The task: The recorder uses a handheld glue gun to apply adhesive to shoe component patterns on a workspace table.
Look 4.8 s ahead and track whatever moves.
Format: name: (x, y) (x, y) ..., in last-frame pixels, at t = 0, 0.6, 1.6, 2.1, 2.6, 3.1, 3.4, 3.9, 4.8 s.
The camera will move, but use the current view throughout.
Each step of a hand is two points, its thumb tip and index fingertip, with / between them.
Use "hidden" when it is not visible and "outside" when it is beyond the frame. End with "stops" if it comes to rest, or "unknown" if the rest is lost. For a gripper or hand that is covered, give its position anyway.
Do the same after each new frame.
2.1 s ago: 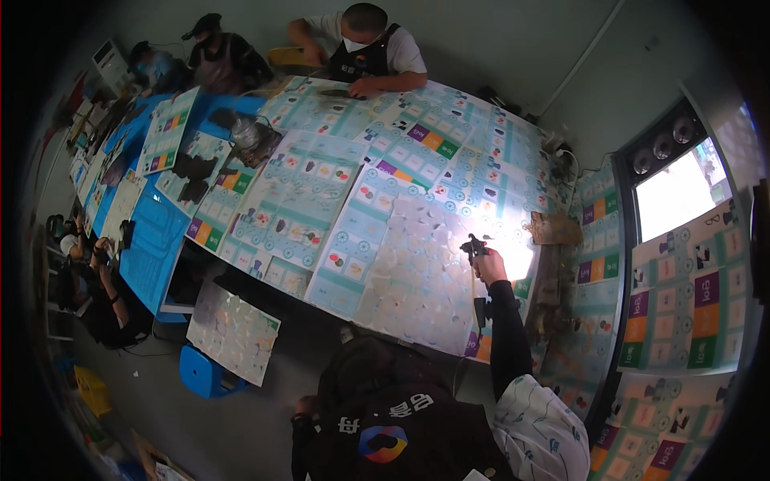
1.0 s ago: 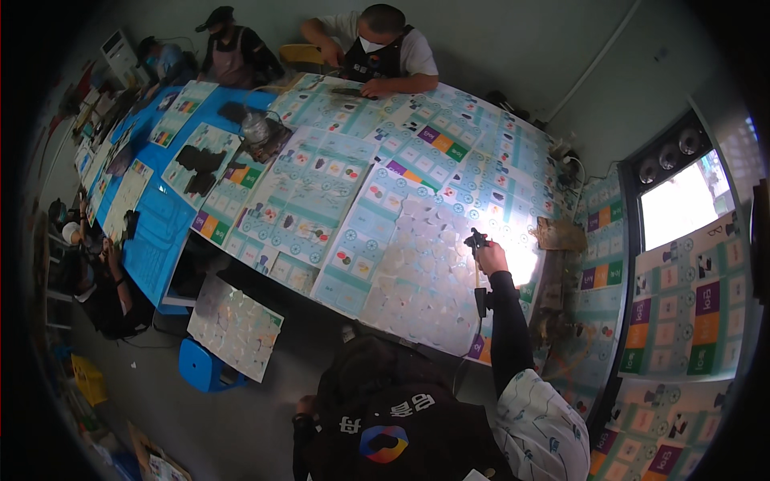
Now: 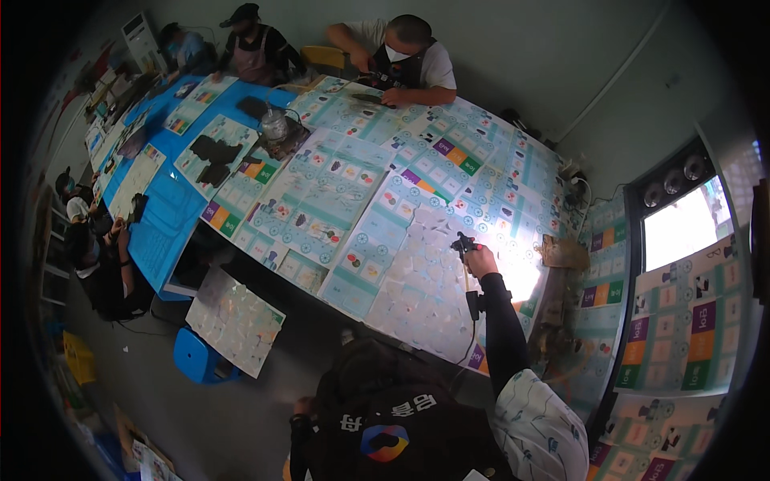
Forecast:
black handheld glue gun: (464, 245) (467, 243) (454, 237) (453, 242) (441, 236) (437, 233) (446, 231) (443, 235) (449, 220)
right hand: (467, 256)/(467, 263) (468, 255)/(468, 261) (456, 248)/(457, 255) (457, 250)/(458, 258) (448, 246)/(448, 253) (442, 243)/(444, 249) (448, 241)/(450, 247) (446, 245)/(448, 252) (450, 228)/(450, 235)

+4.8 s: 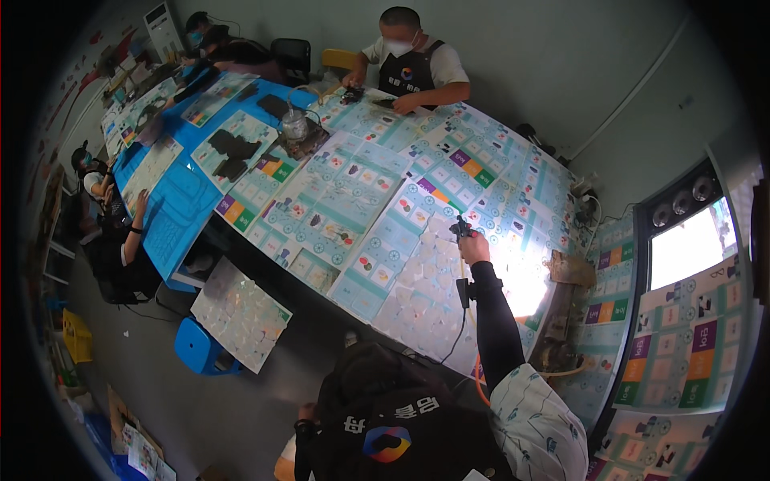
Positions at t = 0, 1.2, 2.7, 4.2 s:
black handheld glue gun: (462, 230) (471, 237) (476, 236) (483, 241)
right hand: (463, 238)/(463, 245) (472, 247)/(470, 255) (479, 245)/(476, 250) (484, 253)/(482, 259)

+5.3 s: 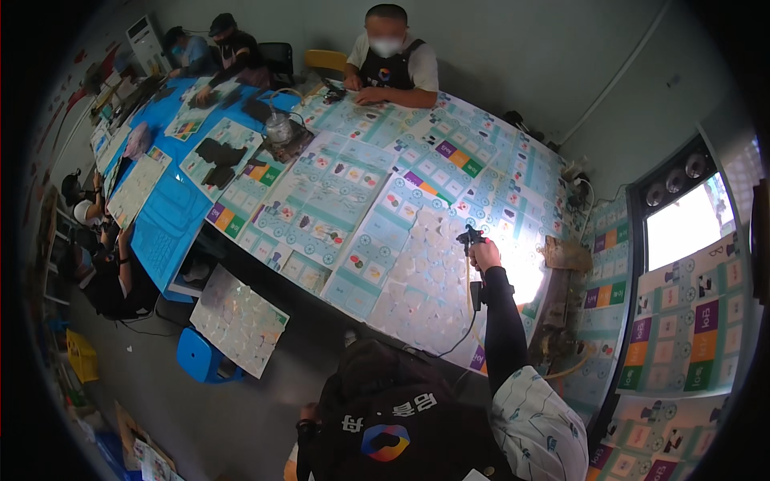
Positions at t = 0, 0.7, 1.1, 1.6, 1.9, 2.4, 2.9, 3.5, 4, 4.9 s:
black handheld glue gun: (470, 238) (484, 242) (481, 245) (495, 245) (498, 244) (497, 246) (498, 245) (509, 251) (510, 253) (503, 256)
right hand: (473, 247)/(471, 254) (485, 252)/(482, 259) (482, 255)/(480, 261) (498, 256)/(494, 261) (499, 254)/(495, 259) (499, 255)/(496, 261) (499, 256)/(496, 262) (511, 259)/(506, 265) (513, 262)/(508, 267) (505, 266)/(501, 271)

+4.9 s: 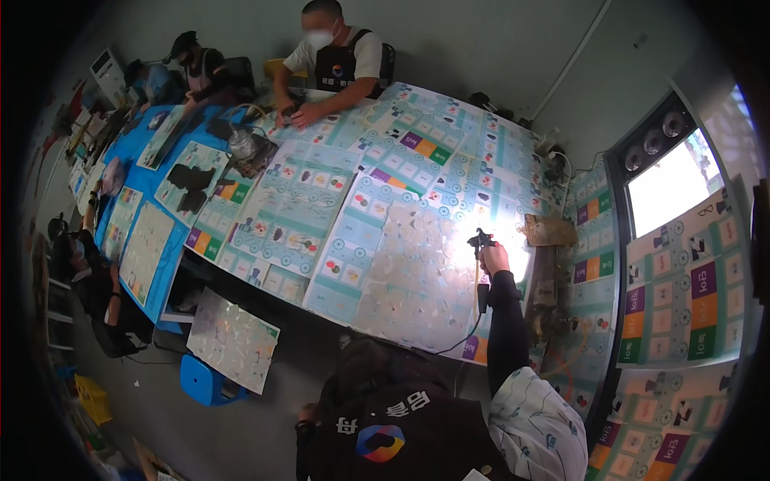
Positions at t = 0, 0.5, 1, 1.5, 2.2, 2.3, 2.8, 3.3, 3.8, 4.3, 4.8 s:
black handheld glue gun: (481, 242) (483, 239) (481, 245) (496, 245) (497, 244) (495, 245) (504, 243) (508, 240) (506, 244) (509, 242) (507, 251)
right hand: (485, 251)/(482, 257) (485, 250)/(482, 256) (484, 254)/(481, 259) (497, 254)/(492, 258) (499, 253)/(495, 259) (497, 254)/(493, 261) (505, 253)/(500, 258) (509, 249)/(505, 255) (509, 253)/(503, 260) (511, 251)/(505, 257) (509, 261)/(505, 266)

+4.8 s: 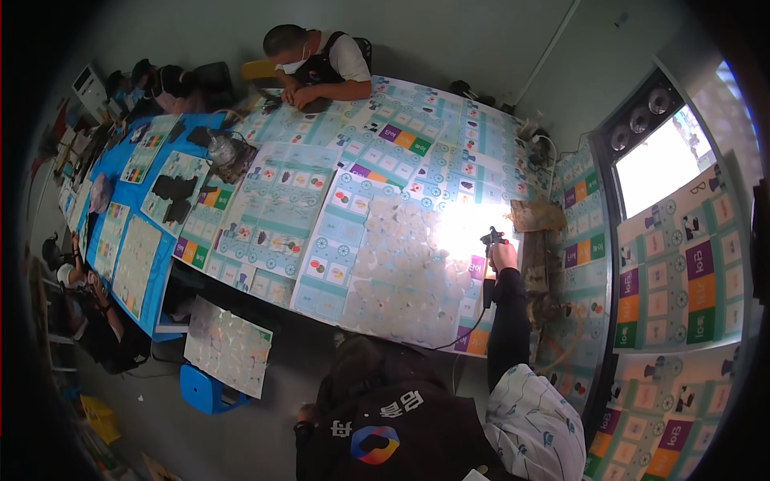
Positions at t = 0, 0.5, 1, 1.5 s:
black handheld glue gun: (493, 239) (496, 242) (499, 299) (497, 333)
right hand: (495, 249)/(491, 255) (497, 252)/(494, 258) (496, 313)/(501, 302) (462, 346)/(465, 342)

